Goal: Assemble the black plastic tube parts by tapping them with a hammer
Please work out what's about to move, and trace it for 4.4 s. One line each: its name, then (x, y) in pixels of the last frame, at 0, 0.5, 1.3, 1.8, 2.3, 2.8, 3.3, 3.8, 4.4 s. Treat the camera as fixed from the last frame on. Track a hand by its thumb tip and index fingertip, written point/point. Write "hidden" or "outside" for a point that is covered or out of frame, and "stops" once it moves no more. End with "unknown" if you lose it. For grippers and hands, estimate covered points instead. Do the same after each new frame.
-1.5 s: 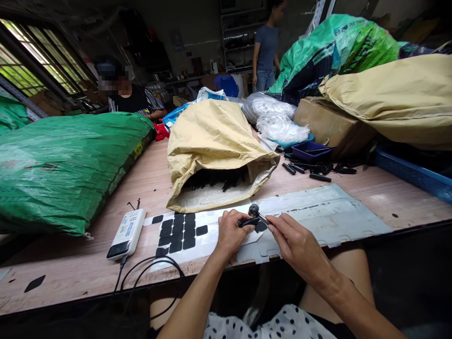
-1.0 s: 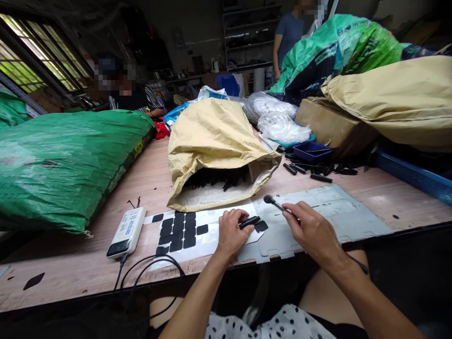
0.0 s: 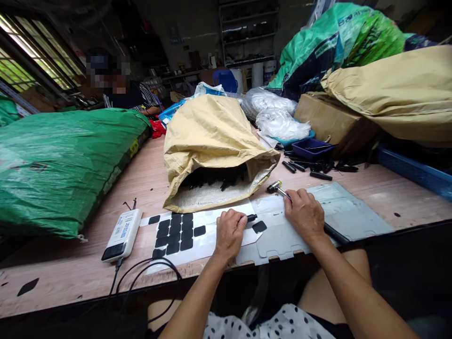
small hammer with black handle: (295, 202) (295, 202) (295, 202) (295, 201) (295, 201) (295, 202) (295, 203) (296, 205) (280, 229)
black plastic tube part: hidden hidden hidden hidden hidden (225, 187) (250, 218) (248, 221) (247, 222)
right hand: (287, 198)/(288, 194) (288, 198)/(288, 194) (288, 198)/(288, 195) (288, 198)/(288, 195) (288, 198)/(288, 195) (288, 198)/(288, 195) (288, 198)/(288, 195) (292, 203)/(287, 199) (278, 229)/(268, 216)

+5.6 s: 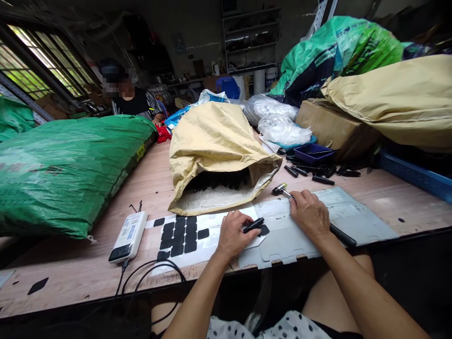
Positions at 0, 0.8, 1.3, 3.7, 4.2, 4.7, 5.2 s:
left hand: (258, 230)/(253, 224) (248, 217)/(249, 227) (248, 217)/(247, 229) (274, 278)/(274, 266) unknown

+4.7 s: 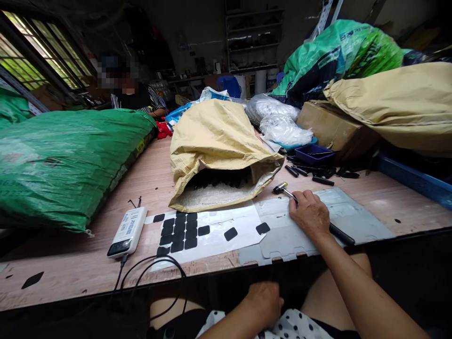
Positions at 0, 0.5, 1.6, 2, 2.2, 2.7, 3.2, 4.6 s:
small hammer with black handle: (300, 202) (299, 201) (300, 202) (304, 204) (287, 221) (280, 228) (285, 221) (301, 203)
left hand: (288, 313)/(285, 299) (219, 179)/(215, 177) (254, 222)/(253, 216) (254, 223)/(253, 217) (254, 223)/(254, 217) (255, 223)/(254, 218) (252, 225)/(253, 216) (249, 213)/(250, 218)
right hand: (294, 198)/(295, 197) (294, 198)/(295, 196) (294, 198)/(294, 196) (297, 200)/(293, 195) (283, 218)/(275, 209) (278, 227)/(266, 213) (282, 219)/(274, 207) (295, 200)/(294, 195)

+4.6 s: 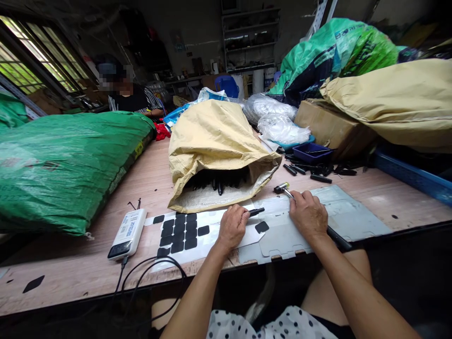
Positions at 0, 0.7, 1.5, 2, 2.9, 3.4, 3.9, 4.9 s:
small hammer with black handle: (299, 202) (298, 202) (299, 202) (298, 202) (298, 202) (298, 203) (301, 208) (271, 228)
black plastic tube part: hidden hidden hidden hidden (219, 188) (255, 215) stops
right hand: (293, 199)/(293, 194) (293, 200)/(293, 194) (293, 199)/(293, 194) (292, 199)/(292, 194) (292, 199)/(293, 194) (293, 199)/(292, 194) (297, 204)/(293, 197) (272, 228)/(260, 215)

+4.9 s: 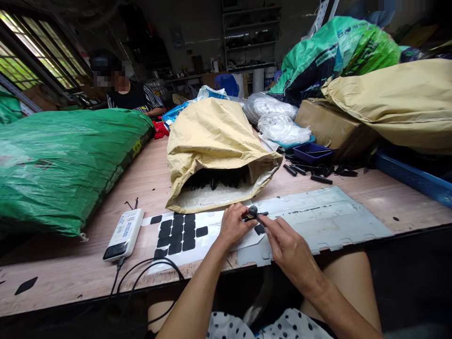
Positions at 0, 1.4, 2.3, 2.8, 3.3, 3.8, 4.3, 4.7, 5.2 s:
small hammer with black handle: (271, 230) (302, 201) (304, 202) (303, 202) (304, 202) (303, 202) (304, 203) (303, 203) (303, 210)
black plastic tube part: (254, 216) (256, 214) (255, 210) (264, 303) hidden hidden hidden hidden hidden
black plastic tube part: hidden hidden hidden hidden hidden hidden (218, 185) (256, 216) (256, 217)
left hand: (256, 221)/(252, 219) (253, 213)/(254, 216) (248, 205)/(248, 219) (264, 297)/(257, 308) (256, 278)/(254, 277) (232, 196)/(232, 200) (222, 189)/(219, 189) (256, 221)/(254, 217) (255, 222)/(254, 217)
right hand: (272, 230)/(260, 216) (299, 199)/(297, 193) (298, 198)/(297, 194) (298, 198)/(297, 194) (298, 198)/(298, 194) (298, 198)/(298, 193) (298, 198)/(298, 193) (298, 198)/(298, 194) (296, 205)/(291, 196)

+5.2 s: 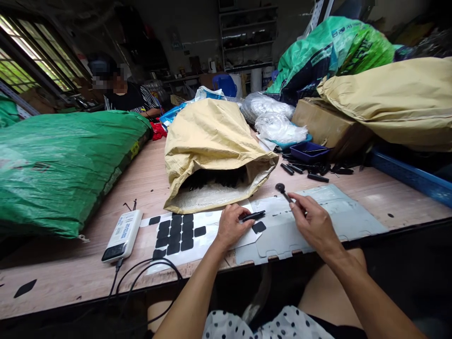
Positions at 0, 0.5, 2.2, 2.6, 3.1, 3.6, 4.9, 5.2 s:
small hammer with black handle: (298, 208) (277, 228) (298, 207) (299, 206) (299, 206) (298, 206) (300, 205) (282, 220)
left hand: (252, 221)/(251, 216) (252, 221)/(251, 216) (254, 220)/(253, 217) (254, 284)/(245, 298) (263, 293)/(259, 295) (238, 181)/(234, 182) (251, 222)/(249, 217) (252, 222)/(249, 217)
right hand: (292, 204)/(287, 195) (277, 225)/(265, 211) (294, 202)/(292, 194) (294, 203)/(292, 195) (294, 202)/(292, 195) (294, 202)/(292, 195) (294, 203)/(290, 194) (278, 217)/(269, 205)

